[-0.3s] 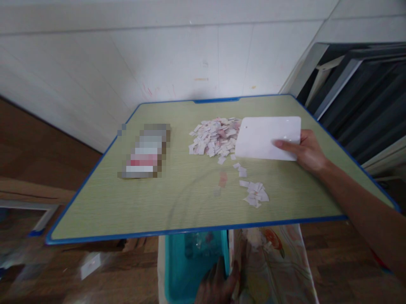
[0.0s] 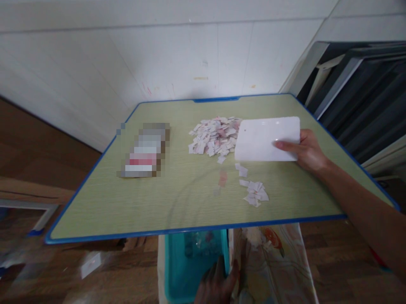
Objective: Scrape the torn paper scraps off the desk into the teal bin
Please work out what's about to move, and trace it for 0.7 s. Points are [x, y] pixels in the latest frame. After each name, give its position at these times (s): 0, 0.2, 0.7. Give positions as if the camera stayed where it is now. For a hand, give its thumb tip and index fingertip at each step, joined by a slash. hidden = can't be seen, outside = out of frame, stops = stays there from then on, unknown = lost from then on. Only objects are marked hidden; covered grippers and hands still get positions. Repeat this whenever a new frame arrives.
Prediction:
white rectangular card: [268, 139] [257, 140] [258, 139]
right hand: [276, 147]/[274, 143] [267, 149]/[263, 144] [267, 149]/[264, 144]

